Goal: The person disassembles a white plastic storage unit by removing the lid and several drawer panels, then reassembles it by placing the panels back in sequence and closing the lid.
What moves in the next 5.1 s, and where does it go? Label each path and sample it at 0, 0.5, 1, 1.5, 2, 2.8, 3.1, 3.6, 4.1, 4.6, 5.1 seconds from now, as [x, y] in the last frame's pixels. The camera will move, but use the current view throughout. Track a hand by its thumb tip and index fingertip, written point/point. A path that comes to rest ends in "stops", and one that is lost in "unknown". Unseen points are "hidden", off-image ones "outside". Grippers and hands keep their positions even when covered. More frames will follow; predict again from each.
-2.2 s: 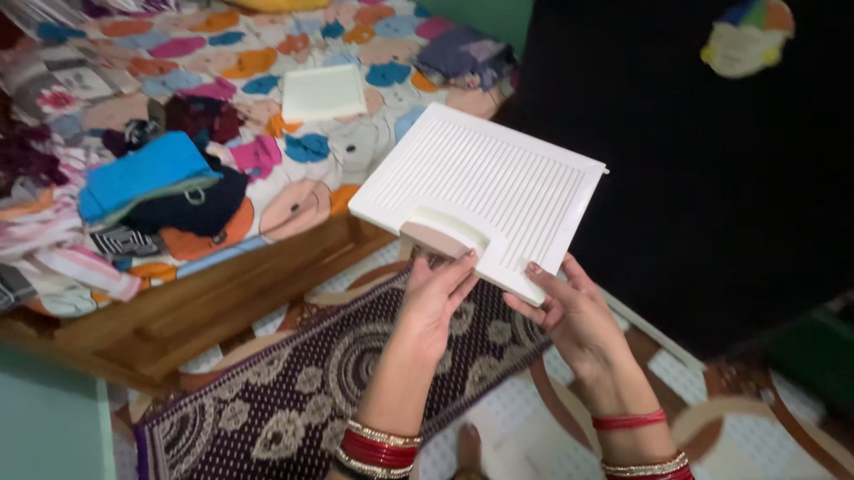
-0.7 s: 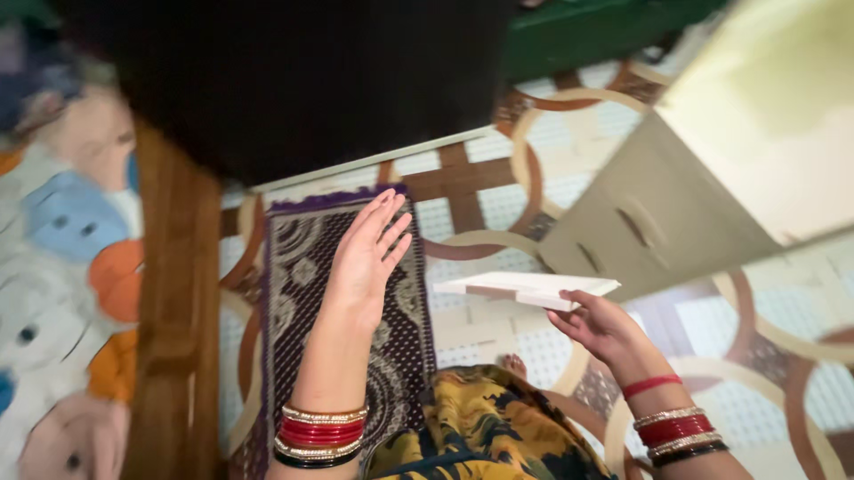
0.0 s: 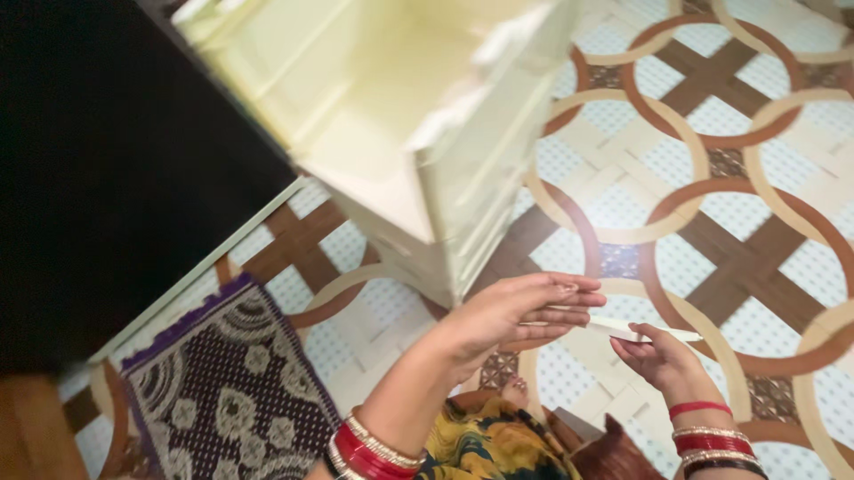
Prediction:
white ribbed door panel with handle: [627, 329] [709, 338] [711, 363] [655, 324] [633, 308] hidden hidden hidden hidden hidden hidden
left hand: [562, 280]/[589, 285] [620, 182]/[631, 185] [630, 148]/[637, 153] [604, 140]/[605, 145] [609, 131]/[609, 136] outside outside outside outside outside outside
right hand: [630, 322]/[626, 324] [717, 336]/[714, 334] [735, 352]/[725, 354] [661, 320]/[654, 321] [683, 352]/[676, 338] outside outside outside outside outside outside

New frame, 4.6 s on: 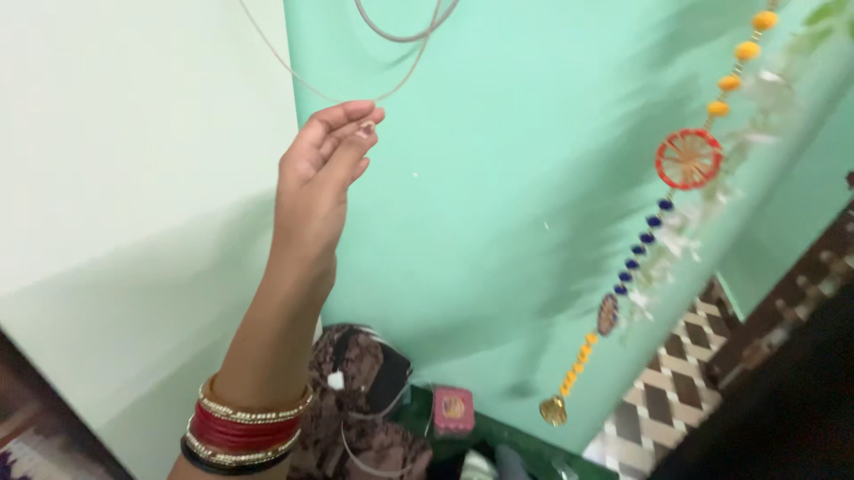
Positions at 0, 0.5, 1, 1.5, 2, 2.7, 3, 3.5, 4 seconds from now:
black curtain: [781, 413] [781, 413] [734, 291] [700, 368] outside [681, 418] [679, 448] stops
left hand: [366, 133]/[370, 112] [381, 80]/[383, 59] [437, 119]/[434, 88] [464, 237]/[464, 219] [454, 286]/[452, 268] [383, 313]/[381, 288] [254, 366]/[251, 335] unknown
right hand: [727, 127]/[716, 117] [687, 72]/[692, 59] [697, 99]/[716, 78] [638, 330]/[662, 353] [658, 404]/[649, 407] [547, 415]/[554, 424] [449, 386]/[436, 387] outside unknown

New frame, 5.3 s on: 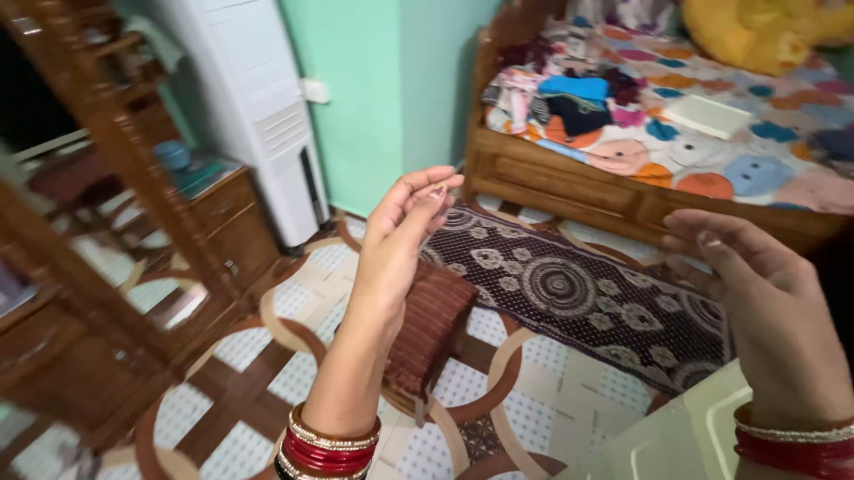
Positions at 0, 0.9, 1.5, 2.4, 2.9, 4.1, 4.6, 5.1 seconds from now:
white plastic storage unit: [681, 440] [681, 440] [681, 440] outside outside outside outside outside
left hand: [436, 192]/[450, 173] [785, 175]/[815, 171] outside outside outside [839, 424]/outside outside outside
right hand: [710, 236]/[682, 222] outside outside outside outside outside outside outside

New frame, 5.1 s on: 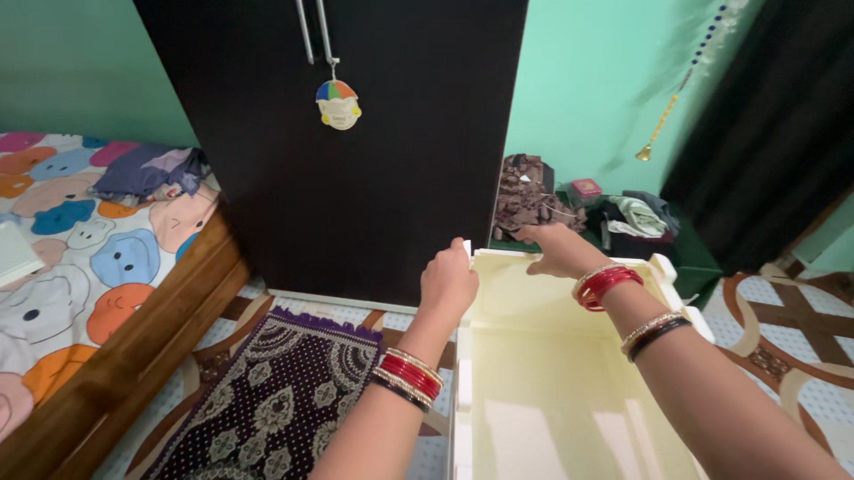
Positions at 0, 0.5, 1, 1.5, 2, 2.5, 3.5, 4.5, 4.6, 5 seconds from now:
white plastic storage unit: [567, 387] [570, 400] [589, 406] [603, 411] [623, 423] [628, 429] [626, 439] [454, 398] stops
plain white plastic panel: [547, 291] [547, 287] [548, 280] [548, 274] [560, 269] [556, 284] [593, 155] outside outside outside
left hand: [468, 270]/[458, 248] [469, 273]/[460, 260] [481, 279]/[466, 244] [528, 259]/[530, 235] [527, 253]/[527, 233] [513, 257]/[520, 256] [589, 171]/[579, 157] outside outside outside
right hand: [528, 271]/[516, 236] [548, 274]/[548, 256] [567, 268]/[562, 248] [595, 265]/[591, 237] [723, 330]/[716, 259] [720, 328]/[712, 257] [657, 316]/[694, 245] outside outside outside

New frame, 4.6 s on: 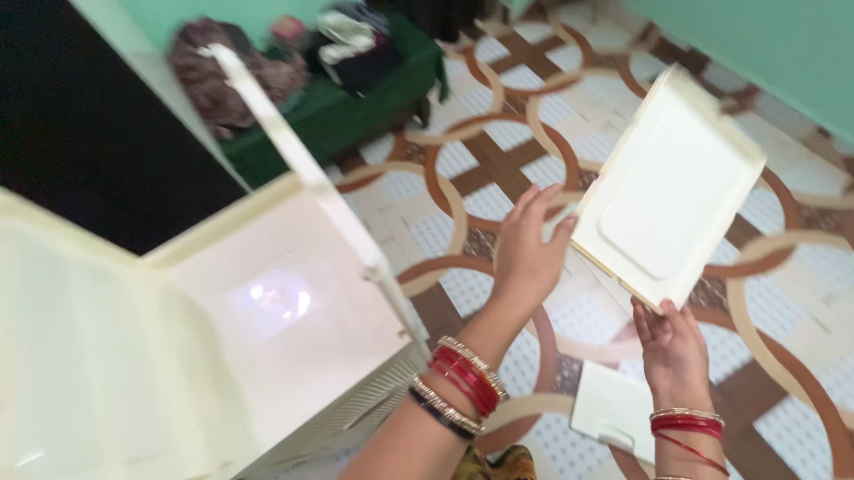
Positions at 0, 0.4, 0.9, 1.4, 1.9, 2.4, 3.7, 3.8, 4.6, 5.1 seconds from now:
white plastic storage unit: [227, 333] [227, 333] [227, 333] [227, 333] [342, 277] [338, 290] [297, 330] [300, 331] [376, 310] [381, 328]
plain white plastic panel: [670, 189] [627, 394] [627, 400] [535, 467] stops
left hand: [575, 218]/[556, 183] [523, 314]/[515, 278] [488, 325]/[485, 291] [437, 302]/[420, 264] [370, 283]/[347, 254] [358, 311]/[343, 278] [253, 320]/[159, 363] [249, 331]/[159, 374] [252, 263]/[197, 249] [330, 331]/[335, 286]
right hand: [664, 302]/[662, 289] [649, 414]/[644, 410] [626, 408]/[627, 401] [568, 282]/[560, 263] [410, 189]/[431, 167] [434, 222]/[447, 211] [362, 121]/[343, 126] [361, 121]/[342, 127] [520, 172]/[503, 170] [457, 277]/[453, 272]

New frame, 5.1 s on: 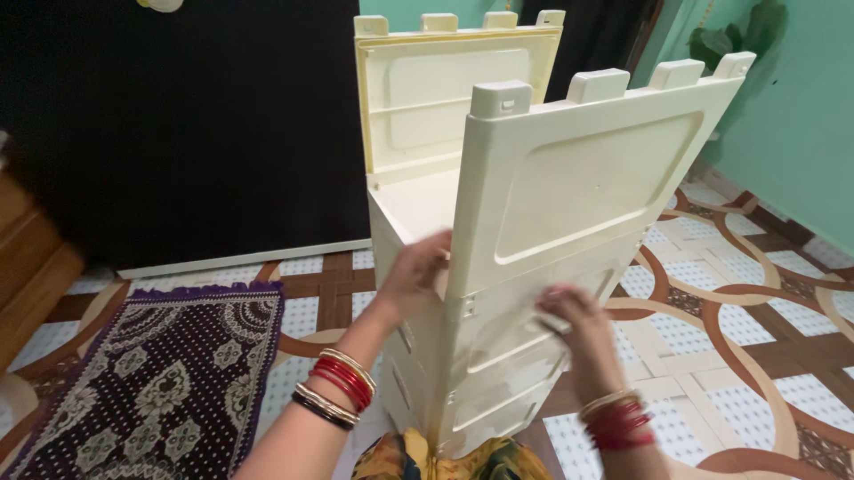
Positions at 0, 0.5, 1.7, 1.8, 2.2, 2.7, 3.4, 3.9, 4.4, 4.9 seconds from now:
white plastic storage unit: [500, 287] [500, 287] [505, 293] [499, 292] [504, 310] [501, 319] [518, 300] [521, 290] stops
white plastic panel with tabs: [594, 180] [590, 177] [593, 163] [590, 162] [588, 169] [589, 169] [468, 107] [473, 89] [777, 147] [796, 326]
left hand: [456, 269]/[456, 252] [484, 258]/[457, 285] [467, 218]/[478, 243] [460, 216]/[473, 237] [432, 221]/[451, 235] [458, 239]/[464, 236] [400, 221]/[412, 202] [404, 200]/[411, 182] [582, 217]/[603, 185] [656, 324]/[711, 332]
right hand: [561, 296]/[555, 293] [479, 300]/[486, 314] [650, 218]/[617, 218] [646, 229]/[622, 223] [647, 256]/[631, 243] [648, 254]/[642, 260] [643, 216]/[615, 213] [648, 214]/[619, 207] outside/[724, 196] outside/[833, 410]

